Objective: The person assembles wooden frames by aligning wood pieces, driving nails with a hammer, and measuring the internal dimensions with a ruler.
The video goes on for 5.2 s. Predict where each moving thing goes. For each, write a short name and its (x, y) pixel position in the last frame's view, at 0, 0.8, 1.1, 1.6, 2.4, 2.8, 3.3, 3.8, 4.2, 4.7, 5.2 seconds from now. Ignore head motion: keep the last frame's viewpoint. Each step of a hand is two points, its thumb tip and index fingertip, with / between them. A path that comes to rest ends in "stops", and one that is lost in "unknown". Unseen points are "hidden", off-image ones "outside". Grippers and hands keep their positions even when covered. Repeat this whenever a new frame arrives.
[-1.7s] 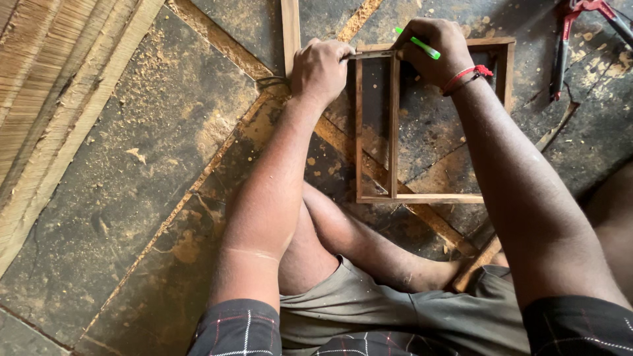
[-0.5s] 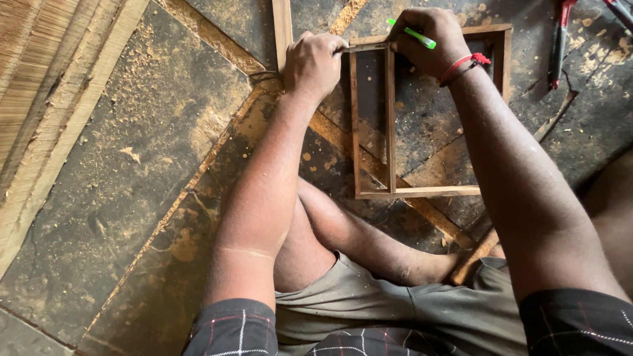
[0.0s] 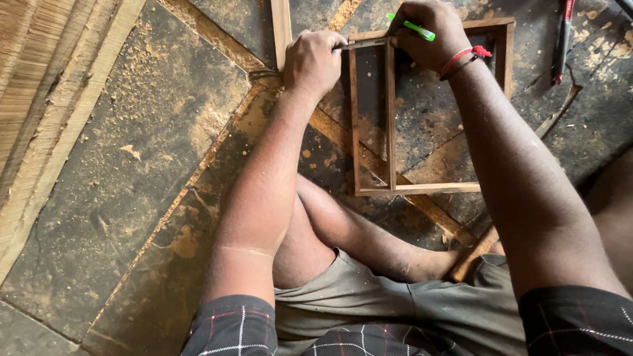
green pen: (412, 28) (414, 26) (413, 26) (416, 26) (412, 26) (432, 30) (432, 33) (432, 30) stops
white tape measure: (335, 48) (335, 49) (335, 49) (317, 49) (308, 70) stops
left hand: (335, 51)/(340, 45) (337, 51)/(341, 44) (334, 50)/(340, 43) (336, 66)/(315, 57) (375, 76)/(376, 76) (380, 78)/(380, 73) (377, 79)/(376, 85) (378, 77)/(378, 80) stops
right hand: (393, 35)/(393, 31) (396, 37)/(395, 32) (398, 36)/(395, 31) (399, 38)/(399, 29) (391, 41)/(395, 28) (417, 22)/(406, 12) (406, 35)/(407, 34) stops

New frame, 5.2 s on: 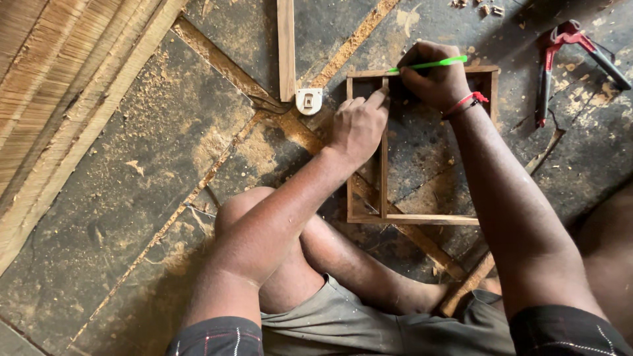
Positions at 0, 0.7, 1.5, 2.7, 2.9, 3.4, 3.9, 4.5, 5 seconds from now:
green pen: (427, 65) (433, 64) (429, 67) (429, 71) (430, 71) (429, 69) (431, 67) (430, 68) (466, 80)
left hand: (377, 110)/(378, 106) (382, 112)/(384, 105) (383, 113)/(383, 113) (382, 113)/(379, 119) (381, 111)/(382, 108) (379, 111)/(379, 109) (379, 113)/(382, 114) (379, 110)/(380, 116) (366, 99)/(346, 60)
right hand: (404, 71)/(405, 69) (407, 73)/(407, 71) (406, 73)/(407, 73) (406, 75)/(405, 74) (406, 75)/(405, 75) (407, 73)/(405, 71) (409, 72)/(407, 70) (409, 72)/(407, 70) (448, 65)/(439, 63)

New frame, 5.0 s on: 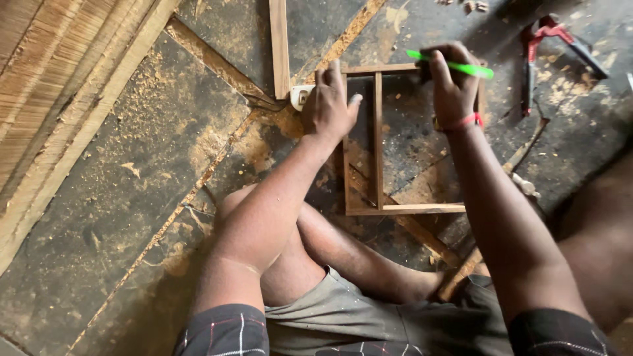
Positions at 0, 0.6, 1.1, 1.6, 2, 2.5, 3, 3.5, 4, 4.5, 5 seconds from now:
wooden frame with divider: (410, 138) (425, 148) (468, 162) (454, 189) (458, 149) (449, 135) (449, 120) (473, 134) (469, 136) (459, 132) (474, 171)
green pen: (451, 65) (585, 217) (616, 173) (551, 148) (553, 166) (546, 192) (561, 200) stops
left hand: (357, 95)/(336, 57) (362, 91)/(345, 71) (353, 104)/(343, 79) (355, 90)/(339, 83) (344, 97)/(331, 98) (356, 97)/(350, 78) (364, 92)/(352, 67) (371, 100)/(364, 76) (371, 113)/(361, 79) (371, 106)/(349, 63) (366, 110)/(354, 49)
right hand: (433, 56)/(425, 54) (545, 172)/(537, 166) (590, 153)/(582, 158) (547, 153)/(558, 149) (536, 154)/(552, 152) (528, 178)/(550, 170) (528, 214)/(529, 211) (511, 210)/(521, 201) (528, 200)/(528, 195) (521, 204)/(524, 201) (525, 210)/(520, 205)

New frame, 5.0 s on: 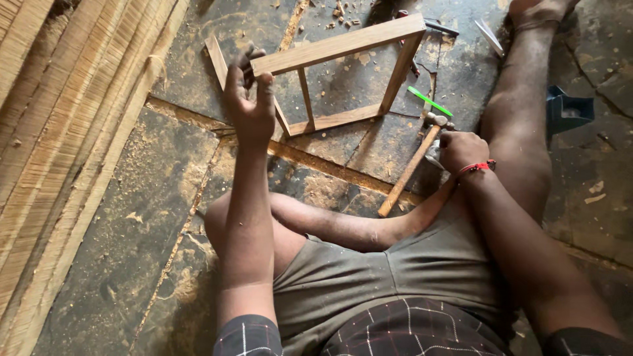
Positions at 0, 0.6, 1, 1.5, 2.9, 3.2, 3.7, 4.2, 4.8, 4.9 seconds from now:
wooden-handled hammer: (409, 167) (409, 167) (409, 167) (409, 167) (465, 174) (533, 142) (409, 125) (371, 95) (353, 100) (354, 99)
small metal nail: hidden hidden hidden (399, 161) (296, 57) stops
left hand: (269, 72)/(252, 49) (283, 41)/(272, 30) (298, 43)/(293, 32) (389, 168)/(399, 164) (294, 54)/(295, 50) (293, 54)/(294, 50) (294, 55)/(293, 53) (293, 58)/(282, 32) (294, 58)/(266, 26) (293, 57)/(267, 26)
right hand: (446, 147)/(442, 147) (445, 143)/(442, 137) (441, 142)/(441, 137) (399, 169)/(398, 149) (475, 199)/(471, 187) (497, 207)/(494, 180) (454, 186)/(446, 132) (431, 142)/(422, 100) (414, 138)/(397, 95) (415, 138)/(398, 93)

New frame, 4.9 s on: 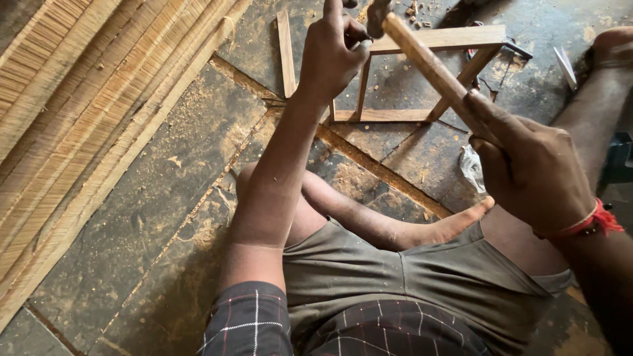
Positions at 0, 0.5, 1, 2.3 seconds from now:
wooden frame with divider: (409, 75) (408, 73) (413, 79) (436, 85)
wooden-handled hammer: (437, 75) (434, 73) (459, 111) (442, 224)
left hand: (369, 40)/(354, 4) (368, 42)/(354, 9) (364, 40)/(364, 6) (378, 68)/(376, 50)
right hand: (475, 138)/(471, 90) (476, 138)/(473, 92) (488, 178)/(486, 141) (395, 64)/(387, 45)

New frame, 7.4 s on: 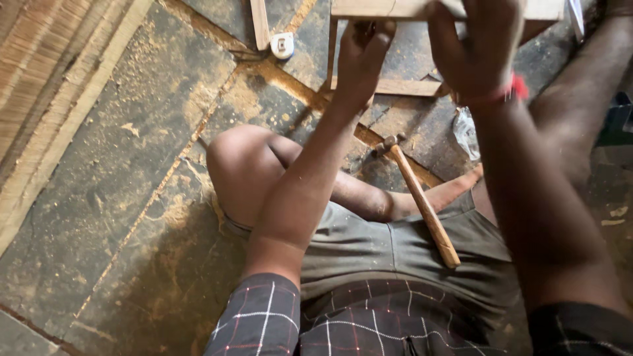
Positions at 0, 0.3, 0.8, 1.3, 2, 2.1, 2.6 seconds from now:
wooden frame with divider: (430, 42) (430, 40) (435, 59) (429, 66) (437, 64) (442, 54) (440, 49)
wooden-handled hammer: (420, 201) (420, 201) (432, 217) (607, 190) (536, 205) (540, 173) (510, 93)
left hand: (389, 26)/(388, 26) (393, 26)/(388, 30) (405, 26)/(406, 11) (411, 24)/(412, 6) (413, 25)/(415, 15) (413, 22)/(415, 13) (399, 30)/(403, 11)

